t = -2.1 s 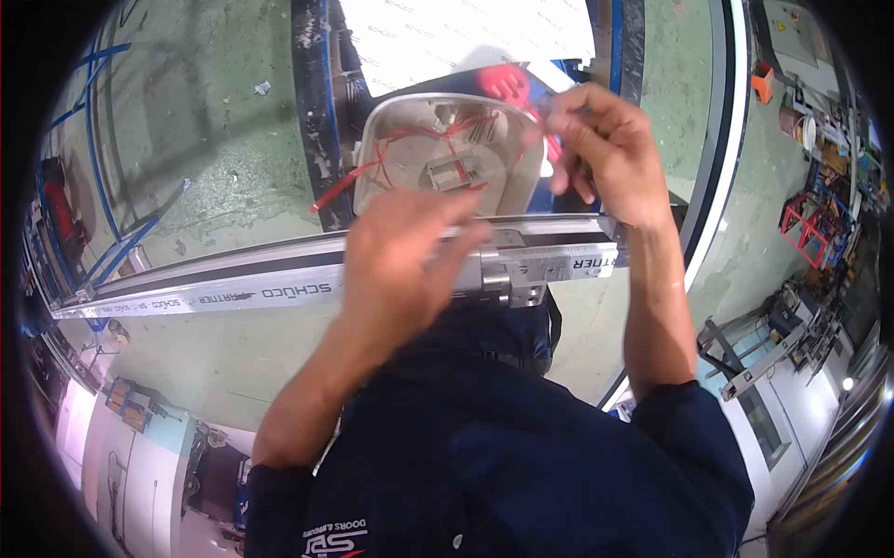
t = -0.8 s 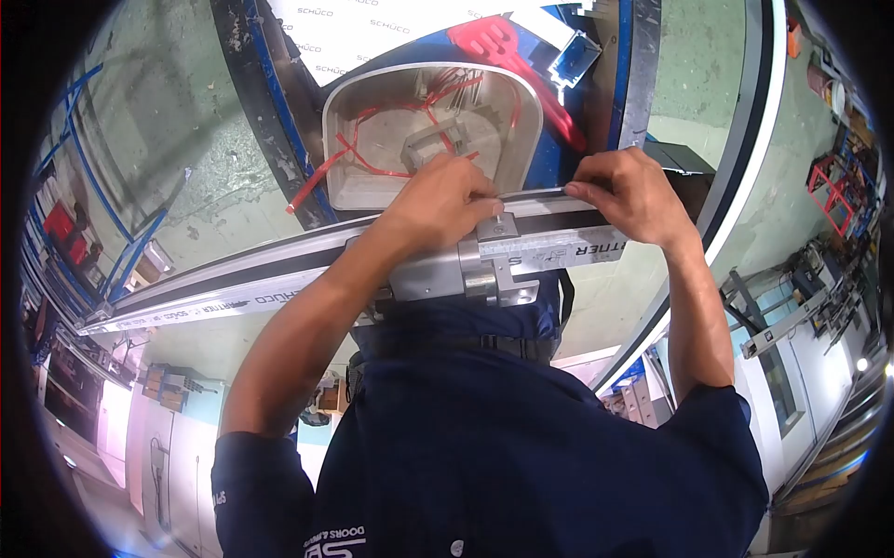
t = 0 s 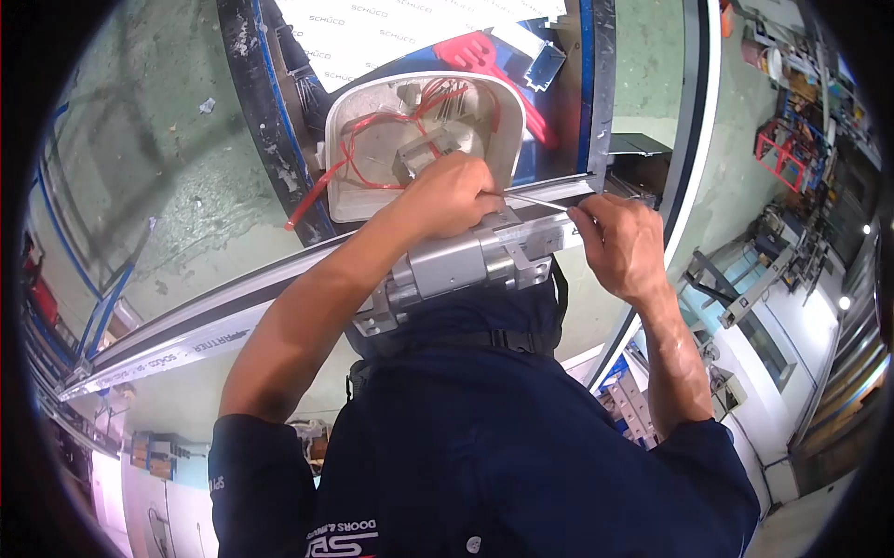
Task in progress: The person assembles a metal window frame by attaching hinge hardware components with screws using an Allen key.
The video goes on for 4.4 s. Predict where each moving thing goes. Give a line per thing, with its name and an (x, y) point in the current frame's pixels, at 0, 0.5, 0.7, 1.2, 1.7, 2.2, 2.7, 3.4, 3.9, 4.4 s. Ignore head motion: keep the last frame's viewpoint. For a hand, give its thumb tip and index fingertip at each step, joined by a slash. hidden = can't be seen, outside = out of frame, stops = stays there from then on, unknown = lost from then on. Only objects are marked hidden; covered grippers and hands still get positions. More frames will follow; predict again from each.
silver Allen key: (535, 201) (526, 213) (528, 210) (531, 214) (545, 185) (540, 184) (540, 188) (549, 209) (541, 189) (531, 189)
right hand: (575, 212)/(589, 221) (550, 235)/(569, 250) (552, 229)/(571, 244) (556, 233)/(574, 244) (591, 191)/(593, 192) (577, 180)/(577, 178) (570, 189)/(580, 186) (586, 219)/(606, 230) (586, 191)/(593, 189) (566, 183)/(571, 184)

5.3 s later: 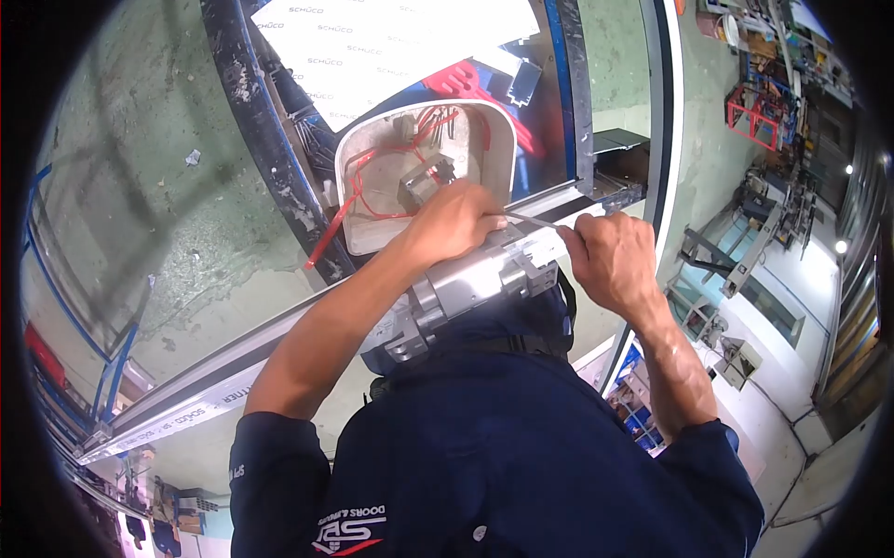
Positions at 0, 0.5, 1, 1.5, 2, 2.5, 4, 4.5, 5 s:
silver Allen key: (536, 222) (540, 203) (536, 199) (546, 210) (543, 218) (542, 214) (528, 199) stops
right hand: (564, 230)/(589, 247) (572, 216)/(594, 223) (567, 192)/(570, 190) (577, 197)/(589, 201) (576, 215)/(596, 227) (574, 210)/(591, 213) (551, 189)/(560, 190) (548, 198)/(566, 197) (559, 188)/(569, 189)

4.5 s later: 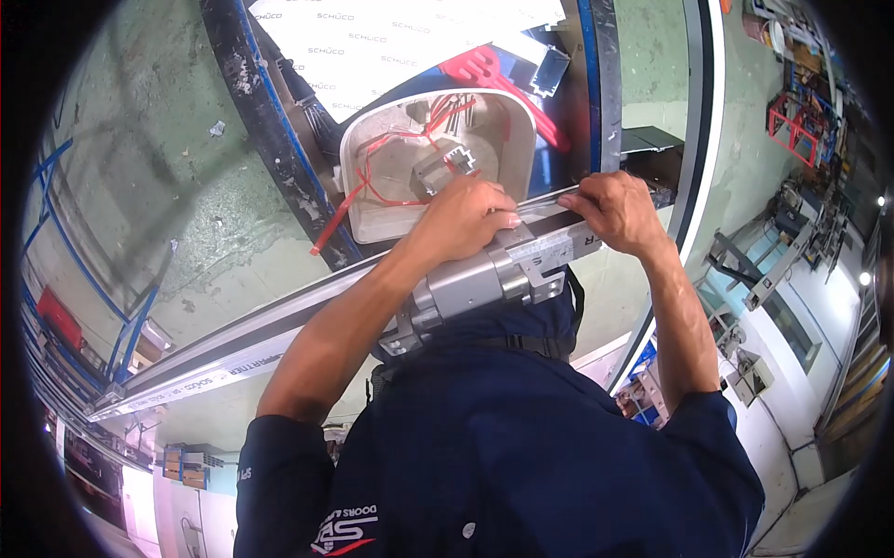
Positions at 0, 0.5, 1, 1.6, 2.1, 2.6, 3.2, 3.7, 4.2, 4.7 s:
silver Allen key: (549, 197) (547, 199) (441, 236) (394, 279) (384, 294) (385, 319) (361, 283) (396, 286) (405, 284) (413, 281)
left hand: (515, 223)/(510, 218) (519, 218)/(511, 214) (392, 248)/(389, 241) (378, 267)/(379, 258) (383, 270)/(386, 260) (381, 268)/(382, 261) (379, 269)/(385, 260) (376, 282)/(380, 270) (381, 283)/(382, 270) (384, 283)/(389, 270)
right hand: (564, 200)/(585, 200) (577, 191)/(588, 192) (497, 245)/(489, 232) (409, 310)/(419, 316) (375, 341)/(369, 326) (326, 311)/(351, 337) (311, 312)/(346, 310) (405, 306)/(404, 298) (426, 302)/(438, 296) (420, 298)/(449, 316)

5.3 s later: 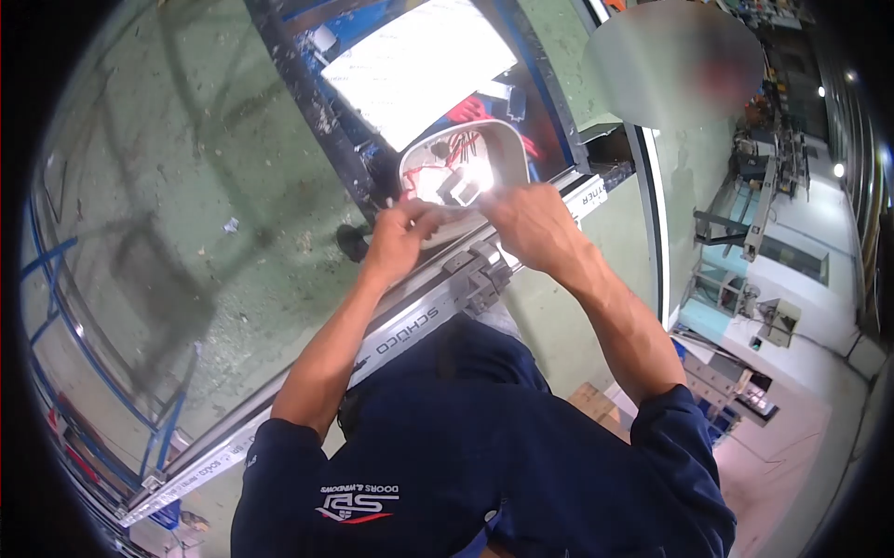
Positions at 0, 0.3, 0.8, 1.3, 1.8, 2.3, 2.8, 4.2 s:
silver Allen key: (468, 208) (567, 199) (570, 261) (570, 256) stops
silver metal hinge assembly: (496, 261) (496, 261) (508, 248) (509, 252) (511, 253) stops
left hand: (438, 217)/(440, 217) (532, 220)/(524, 173) (483, 306)/(482, 259) (496, 306)/(480, 268) (505, 308)/(476, 279) (508, 309)/(478, 278) (505, 308)/(478, 278) (517, 309)/(477, 232)
right hand: (496, 216)/(495, 210) (571, 197)/(590, 216) (569, 248)/(561, 224) (572, 248)/(565, 224) (574, 249)/(565, 220) (579, 243)/(563, 221) stops

